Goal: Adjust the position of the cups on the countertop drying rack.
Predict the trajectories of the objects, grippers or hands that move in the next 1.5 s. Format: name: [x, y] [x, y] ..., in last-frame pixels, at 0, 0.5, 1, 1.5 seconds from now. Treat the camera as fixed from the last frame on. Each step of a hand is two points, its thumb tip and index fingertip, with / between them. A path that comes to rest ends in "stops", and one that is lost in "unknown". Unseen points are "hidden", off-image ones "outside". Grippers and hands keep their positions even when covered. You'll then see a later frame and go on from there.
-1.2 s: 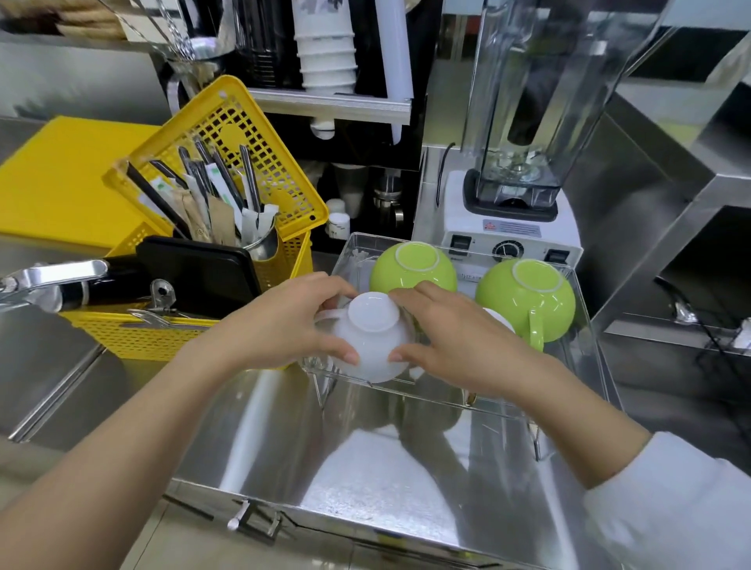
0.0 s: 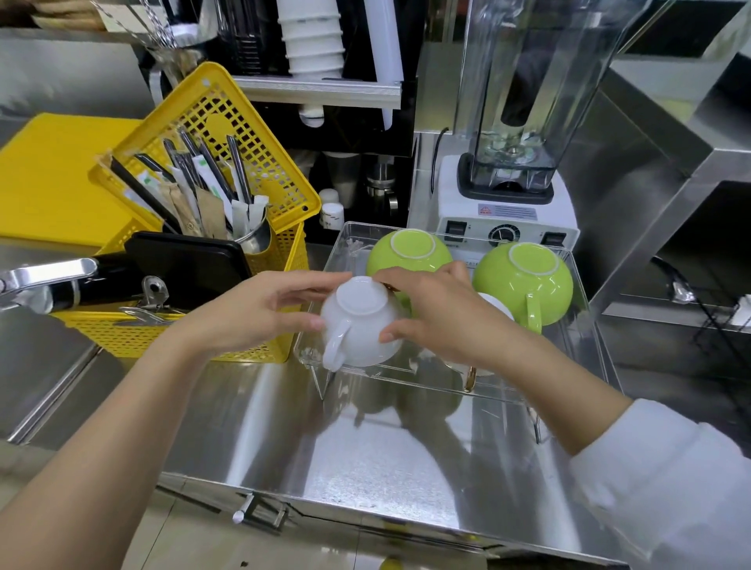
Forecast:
left hand: [330, 323]/[358, 273] [337, 340]/[361, 277] [399, 281]/[401, 232] [469, 344]/[486, 290]
right hand: [374, 328]/[367, 280] [384, 327]/[361, 273] [463, 304]/[471, 263] [487, 355]/[485, 288]

